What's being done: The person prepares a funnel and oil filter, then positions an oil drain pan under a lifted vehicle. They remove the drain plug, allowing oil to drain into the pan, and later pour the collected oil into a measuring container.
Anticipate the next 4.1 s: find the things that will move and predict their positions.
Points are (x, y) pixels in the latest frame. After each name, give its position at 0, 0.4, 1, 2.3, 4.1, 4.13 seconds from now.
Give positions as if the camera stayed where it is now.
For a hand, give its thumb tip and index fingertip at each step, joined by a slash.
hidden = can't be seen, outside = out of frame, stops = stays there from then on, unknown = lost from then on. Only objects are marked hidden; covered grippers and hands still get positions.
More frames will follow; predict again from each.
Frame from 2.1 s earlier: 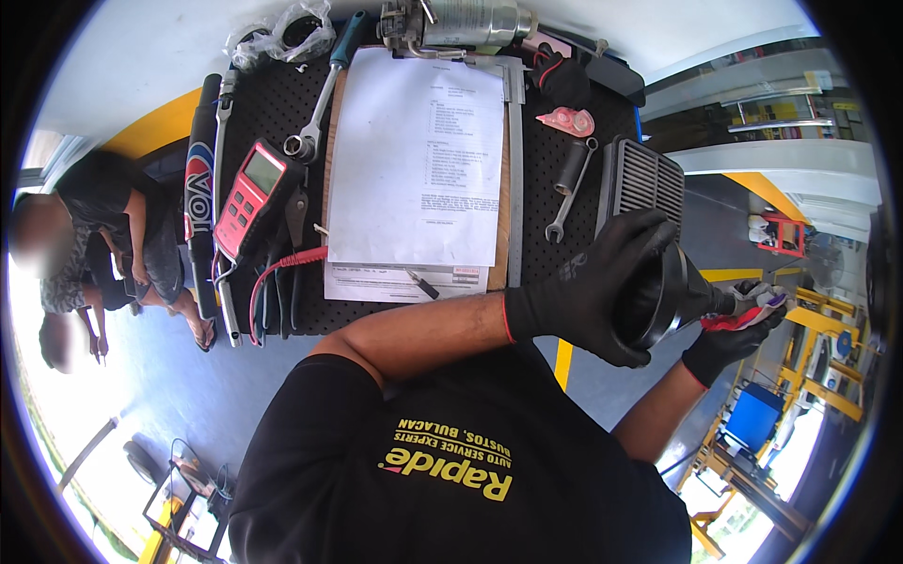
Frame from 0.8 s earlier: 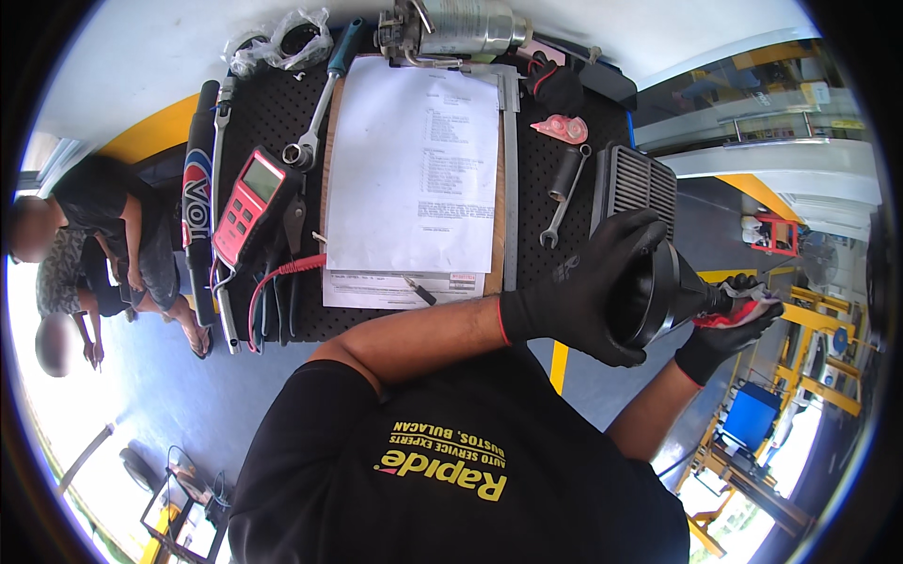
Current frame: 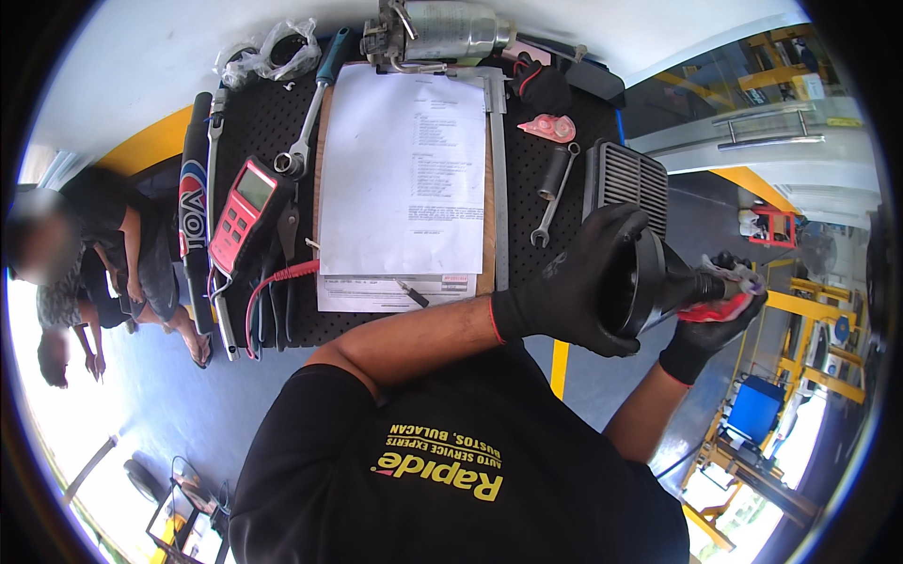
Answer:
black funnel with ribbed translucent spout: (663, 282) (655, 264) (638, 252) (642, 231) (604, 224) (604, 225)
red, grey and beige rag: (725, 292) (684, 283) (679, 273) (634, 284) (639, 259) (638, 260)
left hand: (623, 344)/(642, 215) (625, 322)/(625, 196) (616, 313)/(602, 174) (619, 297)/(624, 205) (550, 215)/(607, 187) (559, 218)/(609, 187)
right hand: (761, 292)/(743, 267) (664, 292)/(689, 266) (683, 274)/(677, 242) (639, 301)/(660, 261) (628, 250)/(639, 217) (631, 257)/(639, 222)

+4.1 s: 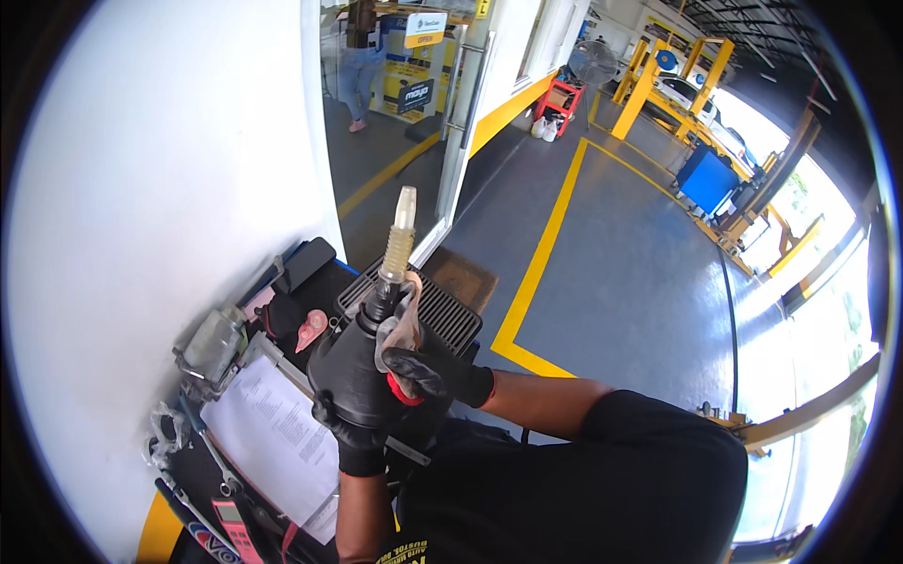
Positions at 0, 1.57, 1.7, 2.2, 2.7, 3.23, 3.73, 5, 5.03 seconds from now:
black funnel with ribbed translucent spout: (360, 358) outside outside outside outside hidden hidden hidden hidden
red, grey and beige rag: (402, 343) (453, 558) outside outside hidden outside outside hidden hidden
left hand: (326, 394)/(348, 330) outside outside outside unknown
right hand: (393, 350)/(378, 326) (446, 561)/outside outside outside unknown

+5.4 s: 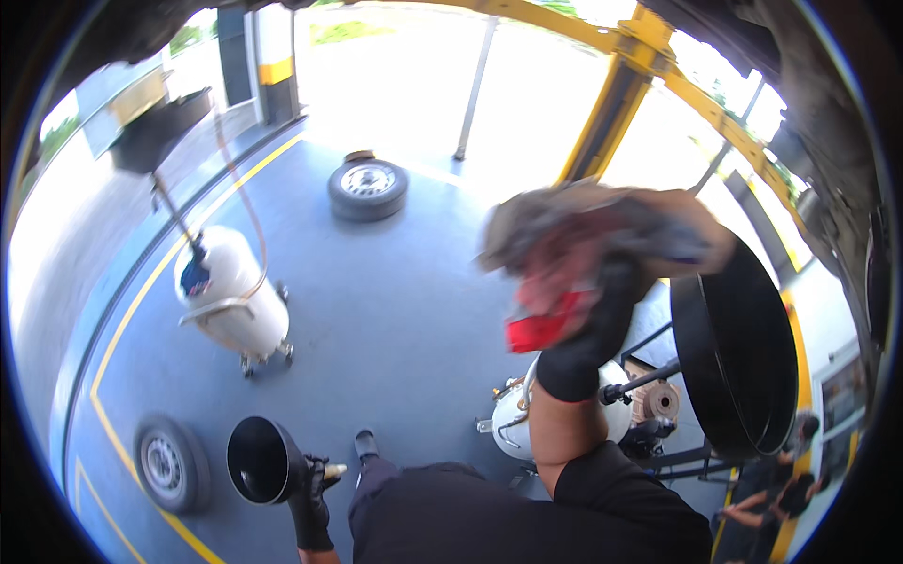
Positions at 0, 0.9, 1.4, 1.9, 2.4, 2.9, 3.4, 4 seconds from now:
black funnel with ribbed translucent spout: (271, 461) (504, 223) (622, 207) (673, 198) (700, 183) (763, 154) (786, 148) (782, 112)
red, grey and beige rag: (578, 254) (546, 278) (551, 337) (545, 353) (539, 358) (541, 354) (538, 363) hidden
white wheeled oil drainer with black pan: (600, 399) (600, 399) (600, 381) (596, 389) (597, 392) (601, 386) (596, 391) (612, 370)
left hand: (321, 466)/(313, 457) (507, 260)/(512, 256) (606, 235)/(611, 237) (667, 227)/(679, 226) (708, 208)/(721, 211) (773, 183)/(782, 175) (803, 168)/(806, 156) (798, 133)/(801, 123)
right hand: (568, 255)/(572, 227) (543, 284)/(539, 295) (547, 329)/(551, 346) (540, 345)/(544, 357) (539, 346)/(540, 366) (545, 348)/(536, 359) (542, 353)/(530, 366) (565, 348)/(556, 356)

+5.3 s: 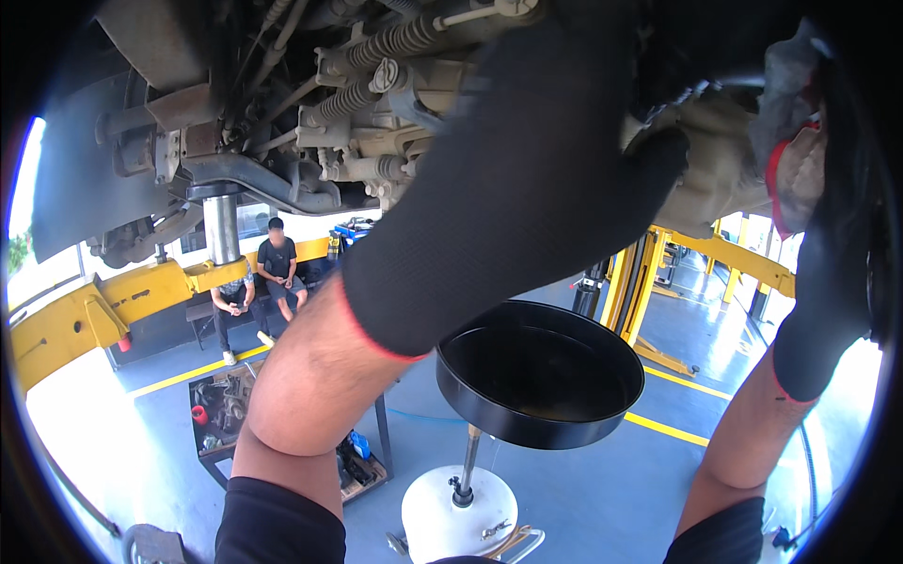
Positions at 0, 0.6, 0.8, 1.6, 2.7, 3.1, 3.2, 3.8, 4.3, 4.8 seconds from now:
black funnel with ribbed translucent spout: (691, 49) (714, 31) (665, 1) (580, 26) (539, 39) (534, 36) (528, 31) (517, 41) (525, 45) (528, 50)
red, grey and beige rag: (793, 141) (803, 128) (756, 96) (668, 63) (624, 89) (619, 94) (615, 91) (611, 116) (616, 111) (617, 126)
left hand: (596, 140)/(585, 94) (401, 163)/(385, 137) (426, 152)/(425, 126) (434, 107)/(435, 78) (478, 91)/(503, 91) (467, 76)/(495, 73) (450, 94)/(466, 71) (410, 132)/(427, 81) (416, 137)/(435, 114) (420, 139)/(428, 124)
right hand: (783, 150)/(783, 120) (801, 130)/(801, 90) (770, 97)/(772, 52) outside (611, 4)/outside (610, 7)/outside (612, 8)/outside (615, 45)/(627, 27) (611, 31)/(626, 25) (612, 48)/(624, 31)

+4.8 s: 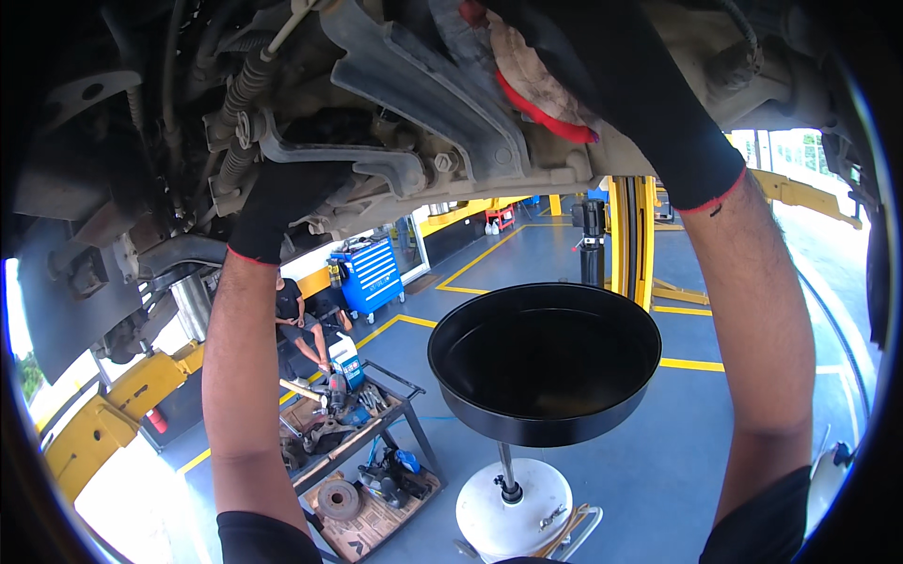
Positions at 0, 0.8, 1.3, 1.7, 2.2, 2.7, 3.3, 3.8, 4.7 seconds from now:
black funnel with ribbed translucent spout: (409, 31) (412, 15) (410, 26) (398, 26) (394, 27) (418, 13) outside (443, 36) (467, 29)
red, grey and beige rag: (525, 78) (509, 28) (570, 46) (617, 101) (594, 118) (576, 46) (594, 30) (607, 35) (560, 58)
left hand: (344, 162)/(350, 143) (343, 166)/(348, 146) (354, 142)/(366, 121) (350, 149)/(364, 132) (351, 147)/(361, 131) (358, 145)/(367, 121) (374, 152)/(377, 133) (374, 148)/(374, 137) (355, 153)/(361, 136)
right hand: outside (506, 26)/outside (564, 63)/outside (632, 104)/(627, 71) (605, 133)/(602, 97) (576, 50)/outside (593, 26)/outside (603, 30)/outside outside

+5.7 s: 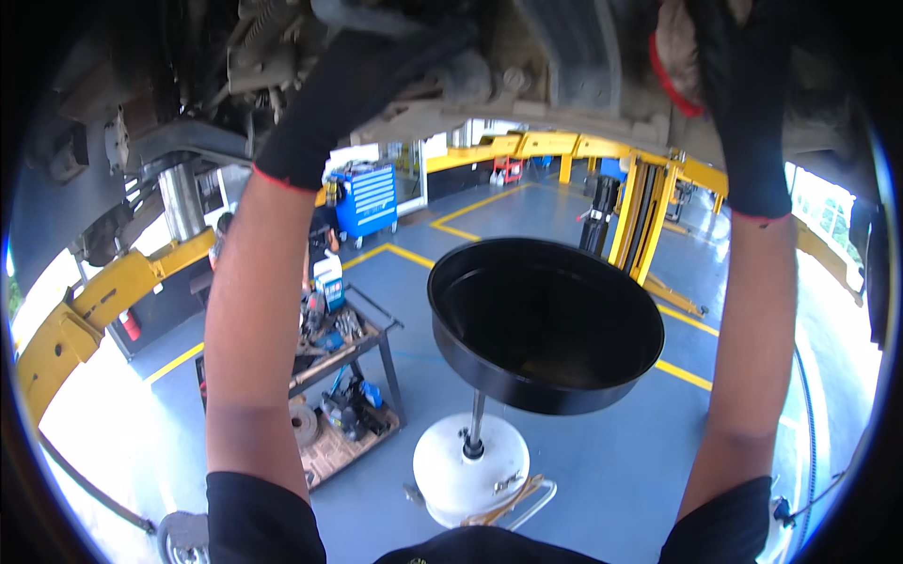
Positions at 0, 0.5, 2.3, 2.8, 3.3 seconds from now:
red, grey and beige rag: (677, 56) outside (584, 360) (579, 353) (582, 351)
left hand: (425, 55)/(459, 30) (473, 27)/(457, 22) (400, 33)/(396, 20) (345, 60)/(360, 30) (356, 43)/(361, 23)
right hand: outside outside (593, 365)/(596, 349) (587, 364)/(593, 339) (590, 363)/(596, 334)

